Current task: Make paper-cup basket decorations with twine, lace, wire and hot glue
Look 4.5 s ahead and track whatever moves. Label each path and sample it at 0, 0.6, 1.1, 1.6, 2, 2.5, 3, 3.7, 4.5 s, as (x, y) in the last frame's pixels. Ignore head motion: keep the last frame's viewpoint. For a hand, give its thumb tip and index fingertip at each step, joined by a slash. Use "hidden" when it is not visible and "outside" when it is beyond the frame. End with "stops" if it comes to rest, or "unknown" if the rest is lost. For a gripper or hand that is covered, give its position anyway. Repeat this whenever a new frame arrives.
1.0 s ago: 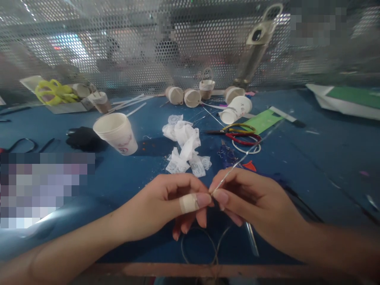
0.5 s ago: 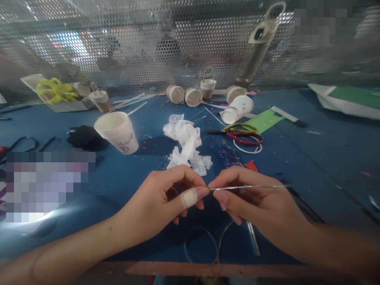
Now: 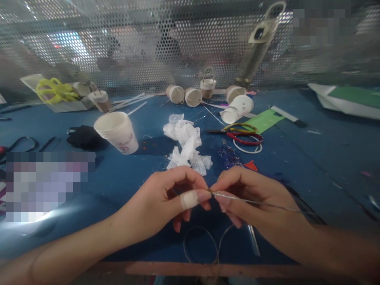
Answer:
left hand: (212, 194)/(205, 198) (213, 197)/(204, 197) (202, 190)/(204, 194) (209, 194)/(203, 201) (208, 193)/(205, 207) (210, 199)/(207, 204) (212, 189)/(211, 213) (209, 195)/(204, 203) (214, 193)/(208, 215)
right hand: (214, 196)/(216, 198) (211, 196)/(216, 199) (210, 198)/(210, 198) (213, 197)/(217, 201) (212, 194)/(215, 197) (212, 195)/(211, 195) (214, 195)/(210, 197) (210, 193)/(209, 191) (212, 198)/(207, 199)

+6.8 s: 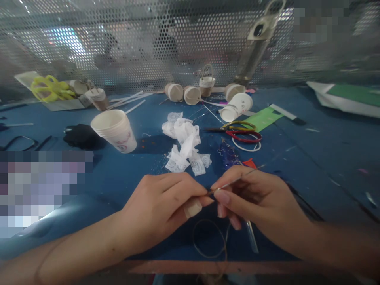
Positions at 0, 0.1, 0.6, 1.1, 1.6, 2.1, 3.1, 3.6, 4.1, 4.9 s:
left hand: (206, 198)/(204, 201) (208, 195)/(205, 205) (207, 194)/(205, 203) (212, 192)/(204, 213) (206, 199)/(203, 202) (210, 188)/(210, 220) (212, 200)/(205, 205) (212, 193)/(210, 210) (216, 199)/(204, 207) (214, 197)/(202, 209)
right hand: (212, 191)/(214, 194) (213, 191)/(215, 194) (213, 192)/(213, 193) (212, 198)/(211, 199) (210, 193)/(210, 194) (212, 195)/(211, 197) (213, 190)/(214, 192) (213, 192)/(212, 191) (212, 195)/(209, 195) (212, 197)/(206, 195)

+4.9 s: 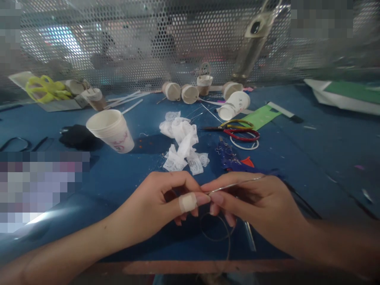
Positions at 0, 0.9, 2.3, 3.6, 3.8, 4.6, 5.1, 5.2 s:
left hand: (210, 196)/(198, 209) (206, 196)/(198, 210) (204, 196)/(201, 206) (200, 193)/(204, 197) (201, 196)/(206, 199) (206, 194)/(201, 201) (205, 192)/(205, 214) (205, 194)/(203, 209)
right hand: (208, 196)/(201, 195) (209, 194)/(199, 188) (212, 198)/(214, 195) (209, 199)/(208, 197) (211, 200)/(211, 201) (209, 194)/(207, 193) (211, 197)/(206, 198) (210, 198)/(204, 197)

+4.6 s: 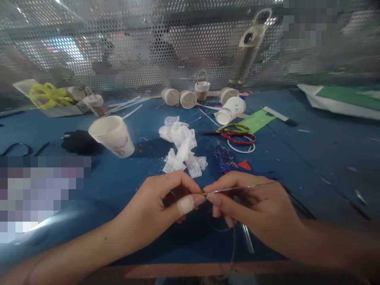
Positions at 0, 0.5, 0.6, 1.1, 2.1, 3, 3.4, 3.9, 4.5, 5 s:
thin wire wrapped with jute twine: (206, 194) (207, 196) (207, 196) (206, 195) (205, 193) (203, 190) (203, 191) (209, 212) (197, 186) (192, 179)
left hand: (204, 197)/(199, 203) (202, 195)/(203, 216) (203, 196)/(201, 211) (205, 192)/(203, 214) (209, 199)/(203, 204) (207, 204)/(198, 199) (200, 201)/(204, 187) (210, 220)/(209, 215) (186, 190)/(191, 189) (186, 182)/(189, 179)
right hand: (207, 196)/(204, 196) (208, 200)/(203, 201) (207, 200)/(202, 199) (209, 199)/(204, 198) (211, 195)/(206, 192) (212, 194)/(206, 190) (210, 193)/(207, 192) (207, 215)/(204, 223) (204, 206)/(183, 216) (202, 251)/(182, 247)

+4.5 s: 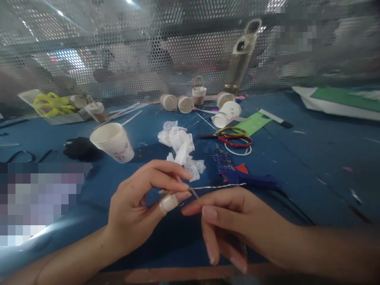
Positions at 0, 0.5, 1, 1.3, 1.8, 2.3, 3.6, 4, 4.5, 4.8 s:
thin wire wrapped with jute twine: (191, 189) (187, 183) (188, 186) (187, 187) (185, 187) (186, 192) (183, 191) (185, 201) (183, 195) (186, 189)
blue hot glue gun: (240, 178) (240, 178) (240, 178) (240, 178) (240, 178) (240, 178) (238, 177) (239, 173) (282, 148) (271, 179)
left hand: (181, 193)/(185, 192) (181, 186)/(182, 183) (183, 186)/(183, 183) (186, 183)/(183, 175) (189, 183)/(188, 185) (193, 187)/(192, 191) (187, 182)/(188, 180) (196, 192)/(194, 190) (192, 186)/(189, 182) (193, 184)/(185, 182)
right hand: (197, 208)/(179, 218) (197, 252)/(179, 249) (205, 202)/(205, 199) (201, 201)/(213, 219) (199, 196)/(220, 216) (198, 198)/(209, 212) (230, 178)/(224, 175) (251, 178)/(237, 168) (243, 154)/(252, 158) (240, 177)/(249, 188)

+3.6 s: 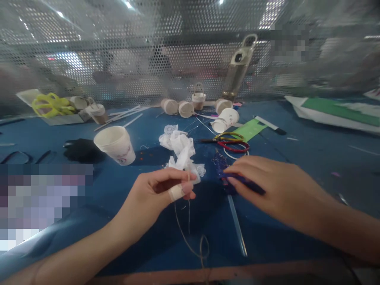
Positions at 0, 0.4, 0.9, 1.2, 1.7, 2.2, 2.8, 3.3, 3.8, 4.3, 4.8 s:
thin wire wrapped with jute twine: (188, 194) (190, 203) (188, 197) (191, 192) (194, 193) (193, 194) (192, 195) (192, 194) (189, 193) stops
blue hot glue gun: (239, 180) (238, 177) (278, 155) (269, 183) (273, 186) (272, 192) (270, 191) (269, 194) (269, 198) stops
left hand: (192, 185)/(194, 184) (201, 195)/(199, 193) (197, 189)/(194, 185) (197, 187)/(189, 185) (200, 189)/(188, 188) (200, 190)/(188, 190) (200, 191)/(188, 190) (199, 190)/(184, 189) (196, 191)/(180, 189) (196, 194)/(179, 190) (194, 199)/(179, 190)
right hand: (231, 182)/(225, 178) (249, 182)/(236, 173) (243, 159)/(251, 163) (240, 181)/(248, 191) (243, 184)/(254, 193) (244, 187)/(255, 196) (246, 187)/(256, 195) (244, 187)/(259, 194) (247, 188)/(260, 198) stops

